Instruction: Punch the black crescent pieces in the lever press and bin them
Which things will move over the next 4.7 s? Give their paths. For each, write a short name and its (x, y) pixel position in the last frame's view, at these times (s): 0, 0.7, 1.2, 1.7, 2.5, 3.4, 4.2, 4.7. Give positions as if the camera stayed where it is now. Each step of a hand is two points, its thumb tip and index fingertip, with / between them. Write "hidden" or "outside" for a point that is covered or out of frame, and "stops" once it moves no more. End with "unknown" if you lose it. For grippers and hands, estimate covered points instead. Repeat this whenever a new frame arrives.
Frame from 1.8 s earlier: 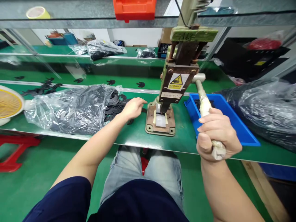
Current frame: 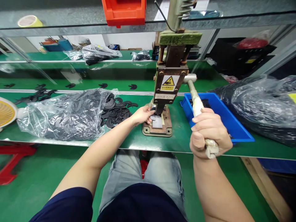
tape-wrapped press lever: (198, 107) (198, 105) (198, 106) (198, 106) (197, 106) (198, 105) (241, 59) (241, 59)
black crescent piece: (153, 109) (155, 114) (155, 114) (155, 114) (155, 114) (155, 114) (157, 133) (155, 135)
black crescent piece: (134, 105) (134, 105) (138, 106) (141, 110) (148, 113) (150, 115) (145, 136) (149, 141)
left hand: (157, 111)/(152, 113) (150, 111)/(151, 113) (139, 109)/(139, 106) (141, 114)/(139, 108) (153, 111)/(148, 112) (155, 112)/(149, 114) (154, 132)/(144, 133) (151, 131)/(147, 128)
right hand: (194, 132)/(196, 136) (194, 131)/(197, 136) (194, 130)/(196, 136) (194, 130)/(197, 136) (193, 130)/(198, 135) (199, 125)/(202, 130) (152, 135)/(152, 134) (156, 141)/(153, 137)

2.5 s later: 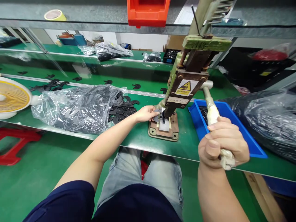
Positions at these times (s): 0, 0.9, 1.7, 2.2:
tape-wrapped press lever: (213, 114) (215, 113) (273, 71) (273, 71)
black crescent piece: (164, 118) (164, 118) (164, 136) (161, 137)
black crescent piece: (157, 115) (158, 118) (154, 138) (158, 143)
left hand: (161, 113)/(156, 114) (163, 115)/(157, 116) (164, 135)/(152, 135) (161, 134)/(156, 131)
right hand: (210, 139)/(212, 145) (219, 135)/(218, 140) (159, 138)/(160, 136) (163, 145)/(161, 139)

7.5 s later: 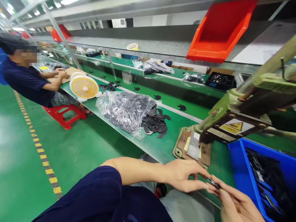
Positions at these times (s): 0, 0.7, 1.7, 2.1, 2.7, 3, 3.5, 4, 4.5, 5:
tape-wrapped press lever: (284, 134) (284, 134) outside outside (269, 170) stops
black plastic strip: hidden (186, 177) (195, 146) (195, 147) hidden hidden hidden hidden hidden hidden
black crescent piece: hidden hidden hidden hidden hidden (168, 118) (183, 127) (193, 139) (196, 141) (195, 145)
left hand: (209, 192)/(210, 177) (182, 178)/(186, 176) (188, 144)/(192, 146) (191, 145)/(193, 147) (173, 120)/(175, 118) (166, 121)/(169, 117) (186, 127)/(181, 127) (196, 144)/(191, 143) (198, 146)/(195, 144) (167, 122)/(168, 118)
right hand: (219, 189)/(220, 183) (190, 187)/(192, 174) outside outside (253, 200)/(253, 206) (250, 199)/(256, 207) (253, 200)/(254, 207) (257, 203)/(255, 208) (253, 199)/(257, 207) (252, 199)/(256, 206)

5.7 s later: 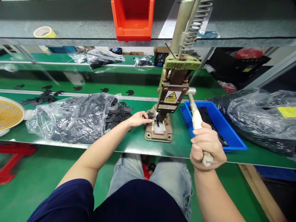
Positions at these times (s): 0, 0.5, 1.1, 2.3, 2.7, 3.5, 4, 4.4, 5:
tape-wrapped press lever: (197, 119) (197, 119) (196, 118) (224, 87) (238, 87) stops
black plastic strip: hidden hidden hidden (155, 123) (162, 140) (160, 146) hidden hidden hidden
black crescent piece: (158, 121) (158, 121) (158, 121) (154, 120) (159, 139) (157, 152) (145, 143) (144, 115) (143, 93)
black crescent piece: (150, 115) (153, 121) (152, 121) (149, 121) (153, 139) (155, 151) (143, 138) hidden hidden
left hand: (152, 120)/(146, 119) (156, 119)/(150, 120) (157, 119)/(149, 119) (155, 119)/(148, 120) (159, 137)/(151, 137) (159, 142)/(153, 145) (148, 136)/(145, 136) (147, 91)/(146, 89) (146, 125)/(147, 122)
right hand: (192, 144)/(195, 148) (193, 144)/(195, 147) (193, 144)/(196, 147) (245, 97)/(271, 72) (157, 139)/(157, 138) (160, 151)/(158, 149) (169, 160)/(167, 153) (198, 157)/(195, 151) (201, 140)/(200, 133)

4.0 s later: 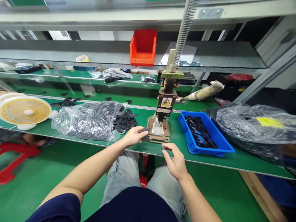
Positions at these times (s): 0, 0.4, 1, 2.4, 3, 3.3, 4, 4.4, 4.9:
tape-wrapped press lever: (202, 94) (202, 94) (202, 94) (202, 94) (202, 94) (202, 94) (192, 97) (183, 116) (182, 116)
black crescent piece: (146, 133) (146, 118) (146, 99) stops
black plastic strip: hidden hidden hidden (178, 134) (160, 141) (159, 143) (157, 126) (157, 125) hidden
left hand: (149, 132)/(146, 135) (150, 101)/(149, 100) (147, 127)/(148, 125) (151, 136)/(152, 133) (159, 144)/(160, 139) (161, 146)/(157, 146) (157, 126)/(157, 126) (155, 126)/(158, 126) (134, 117)/(135, 114)
right hand: (164, 152)/(163, 146) (189, 152)/(187, 148) (196, 145)/(195, 139) (181, 138)/(179, 133) (164, 146)/(166, 133) (162, 148)/(158, 138) (202, 92)/(203, 91) (183, 136)/(183, 138) (181, 138)/(180, 135)

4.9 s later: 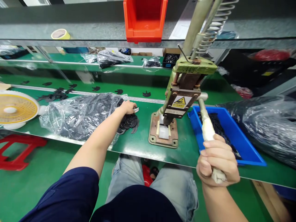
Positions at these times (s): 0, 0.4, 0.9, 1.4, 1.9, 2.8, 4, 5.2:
tape-wrapped press lever: (208, 128) (207, 127) (208, 129) (208, 128) (209, 129) (208, 127) (208, 128) (260, 96)
black crescent piece: (136, 109) (140, 105) (159, 122) (162, 121) (162, 121) (163, 125) (163, 125) (160, 126)
black crescent piece: hidden hidden hidden hidden hidden (121, 108) (156, 125) (154, 126)
left hand: (135, 113)/(136, 108) (144, 109)/(140, 108) (161, 123)/(154, 120) (165, 124)/(159, 122) (165, 123)/(161, 122) (121, 114)/(121, 109) (160, 127)/(156, 125) (159, 124)/(152, 127)
right hand: (202, 159)/(202, 157) (203, 159)/(204, 160) (203, 160)/(204, 160) (202, 160)/(203, 161) (202, 158)/(206, 162) (201, 152)/(205, 152) (201, 153)/(204, 153) (226, 122)/(245, 109)

